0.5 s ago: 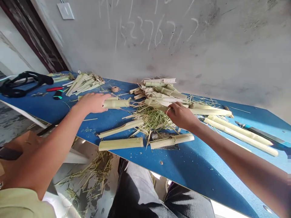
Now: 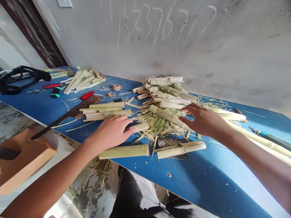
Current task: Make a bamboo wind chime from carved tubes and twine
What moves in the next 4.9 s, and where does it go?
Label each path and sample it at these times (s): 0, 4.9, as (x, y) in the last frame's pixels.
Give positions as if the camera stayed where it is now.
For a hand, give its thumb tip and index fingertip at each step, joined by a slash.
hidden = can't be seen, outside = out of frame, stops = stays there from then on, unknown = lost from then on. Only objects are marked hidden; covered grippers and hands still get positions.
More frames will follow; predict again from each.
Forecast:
left hand: (134, 126)/(131, 122) (251, 204)/(232, 175)
right hand: (179, 116)/(181, 111) outside

